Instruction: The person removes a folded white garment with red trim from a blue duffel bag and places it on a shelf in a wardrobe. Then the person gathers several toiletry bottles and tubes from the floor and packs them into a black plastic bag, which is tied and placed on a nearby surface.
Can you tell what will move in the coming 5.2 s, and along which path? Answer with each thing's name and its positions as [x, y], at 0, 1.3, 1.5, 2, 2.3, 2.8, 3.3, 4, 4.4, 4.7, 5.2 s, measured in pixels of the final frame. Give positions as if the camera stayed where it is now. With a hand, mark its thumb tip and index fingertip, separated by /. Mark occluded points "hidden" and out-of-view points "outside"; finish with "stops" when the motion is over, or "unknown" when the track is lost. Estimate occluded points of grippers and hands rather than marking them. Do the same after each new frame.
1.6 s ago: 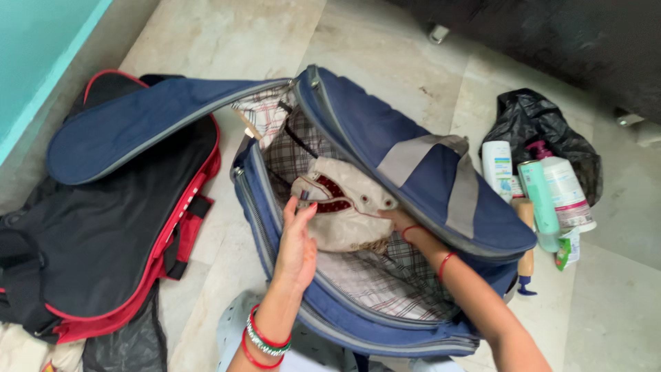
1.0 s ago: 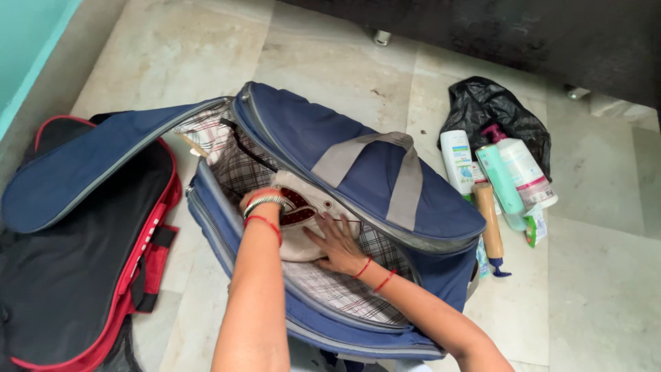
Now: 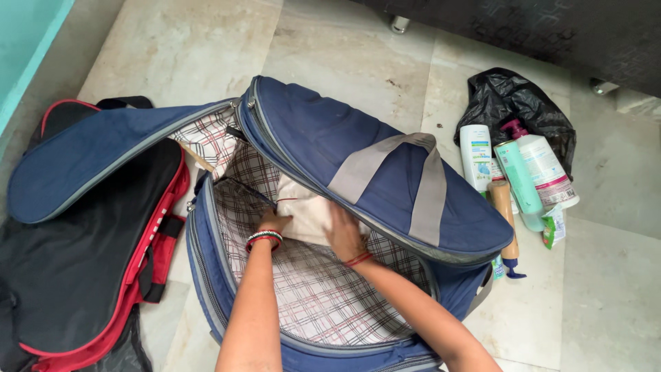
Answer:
folded white garment with red trim: [308, 212] [316, 213] [320, 209] [313, 208] [314, 210] [302, 204] [288, 208] [288, 225] [281, 247] [286, 239] [370, 238]
left hand: [289, 219]/[276, 209] [275, 224]/[272, 210] [283, 224]/[273, 210] [271, 213]/[268, 213] [296, 213]/[292, 218] [290, 206]/[284, 203] [275, 202]/[270, 211] [270, 207]/[243, 202] [256, 253]/[230, 210] [224, 285]/[243, 227] [307, 255]/[326, 224]
right hand: [325, 225]/[333, 201] [360, 181]/[365, 163] [386, 161]/[390, 150] [389, 185]/[387, 176] [380, 185]/[377, 179] [372, 186]/[368, 182] [345, 202]/[339, 203] [335, 237]/[320, 235] [342, 237]/[319, 233] [388, 252]/[379, 202] [460, 269]/[408, 215]

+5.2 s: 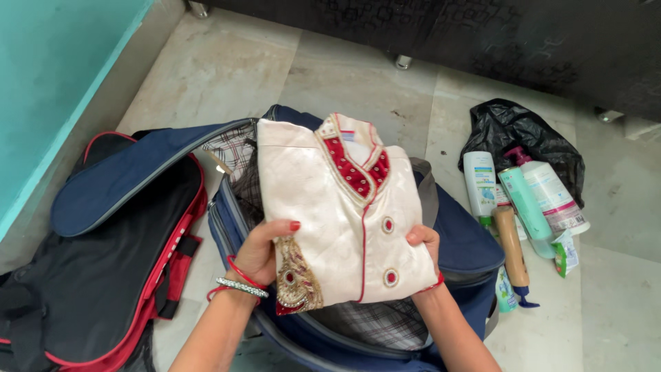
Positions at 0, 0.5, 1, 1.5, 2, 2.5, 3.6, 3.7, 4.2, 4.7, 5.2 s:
folded white garment with red trim: [343, 217] [376, 204] [405, 194] hidden hidden hidden hidden hidden hidden hidden hidden
left hand: [293, 226]/[311, 208] [333, 221]/[347, 194] [312, 242]/[345, 189] unknown
right hand: [411, 241]/[375, 202] [438, 244]/[412, 203] [500, 258]/[444, 196] unknown

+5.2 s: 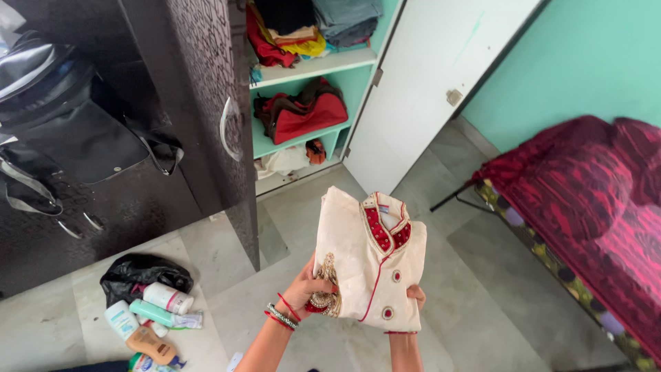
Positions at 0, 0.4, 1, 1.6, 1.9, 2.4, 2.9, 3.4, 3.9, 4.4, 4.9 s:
folded white garment with red trim: [370, 261] [390, 231] [403, 169] [394, 102] [378, 61] outside outside outside outside outside outside
left hand: [332, 291]/[335, 244] [361, 257]/[358, 222] [377, 194]/[374, 167] [378, 132]/[366, 112] [365, 93]/[349, 73] outside outside outside outside outside outside
right hand: [408, 295]/[395, 258] [424, 263]/[408, 233] [435, 197]/[420, 172] [424, 124]/[403, 111] [406, 86]/[385, 76] [368, 8]/outside outside outside outside outside outside

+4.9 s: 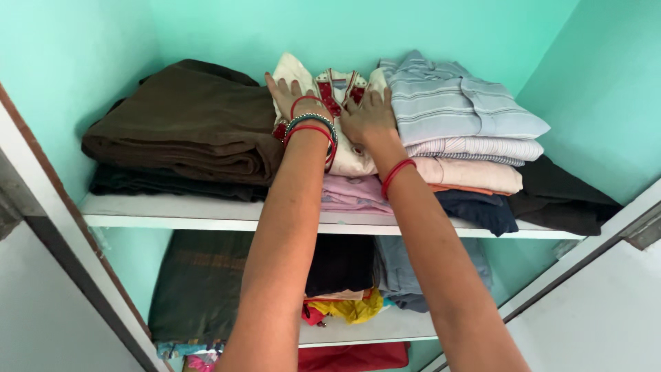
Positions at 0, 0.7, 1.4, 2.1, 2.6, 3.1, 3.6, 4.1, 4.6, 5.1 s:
folded white garment with red trim: [336, 116] [331, 119] [335, 130] [339, 130] [332, 120] [338, 110] [319, 101] stops
left hand: [333, 123]/[309, 89] [339, 126]/[310, 95] [335, 121]/[309, 99] [333, 122]/[311, 99] [320, 110]/[307, 100] [319, 132]/[309, 112] [325, 199]/[307, 154] [307, 239]/[300, 172] [335, 252]/[319, 209] outside
right hand: [344, 110]/[350, 96] [354, 99]/[353, 77] [350, 112]/[354, 101] [335, 152]/[336, 128] [326, 150]/[333, 127] [332, 170]/[344, 139] [336, 214]/[351, 172] [332, 219]/[352, 178] [347, 224]/[363, 185] outside

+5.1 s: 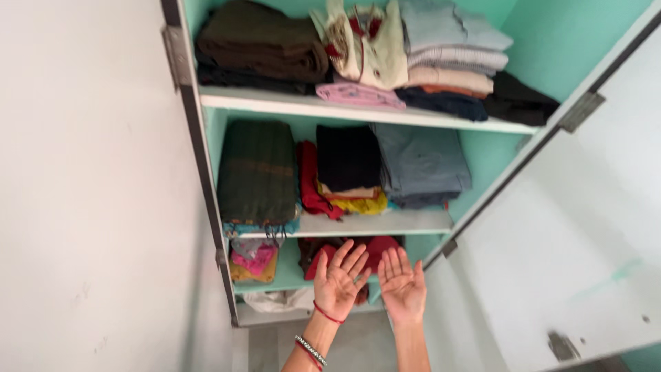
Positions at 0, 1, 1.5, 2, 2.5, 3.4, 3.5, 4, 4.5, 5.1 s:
left hand: [323, 252]/[351, 241] [324, 348]/[356, 345] outside/[347, 370] outside outside outside outside outside outside outside
right hand: [422, 261]/[401, 250] [412, 366]/[388, 350] outside/[379, 370] outside outside outside outside outside outside outside

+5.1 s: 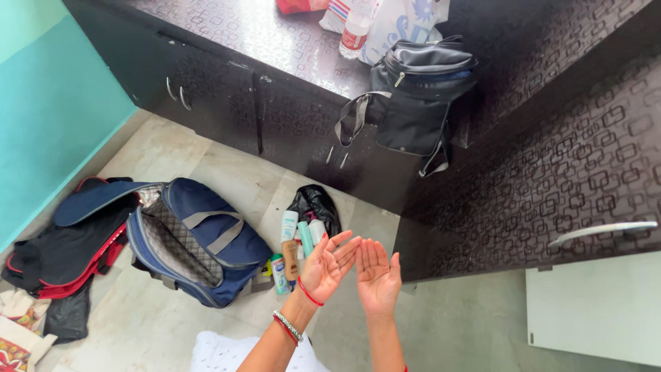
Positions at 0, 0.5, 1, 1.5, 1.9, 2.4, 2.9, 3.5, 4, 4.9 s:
black plastic bag: [315, 205] [315, 205] [315, 205] [315, 205] [315, 205] [315, 205] [315, 205] [334, 215] [341, 211] [341, 207]
white pump bottle with pink label: [317, 230] [317, 230] [317, 230] [317, 230] [317, 230] [342, 239] [336, 251] stops
mint green spray can: [306, 239] [306, 239] [306, 239] [306, 239] [306, 239] [331, 247] [324, 263] stops
tan lotion bottle with blue pump: [290, 259] [290, 259] [290, 259] [290, 259] [290, 259] [317, 268] [313, 275] [314, 274] [315, 271] [314, 268]
white bottle with blue-green label: [289, 225] [289, 225] [289, 225] [289, 225] [289, 225] [311, 228] [301, 224] stops
small white tube with red print: hidden hidden [310, 216] [310, 216] [310, 216] [319, 231] hidden hidden hidden hidden
left hand: [324, 234]/[349, 233] [324, 218]/[344, 218] [310, 235]/[321, 236] [315, 247]/[319, 248] [318, 246]/[312, 241] [321, 247]/[300, 233] [311, 249]/[305, 230] [316, 254]/[310, 247] [321, 247]/[317, 239] [331, 221]/[327, 211]
right hand: [398, 253]/[379, 244] [379, 240]/[365, 231] [346, 250]/[337, 245] [357, 250]/[353, 249] [350, 245]/[358, 238] [341, 253]/[352, 235] [340, 266]/[344, 245] [351, 241]/[354, 241] [373, 221]/[376, 220] [366, 221]/[366, 219]

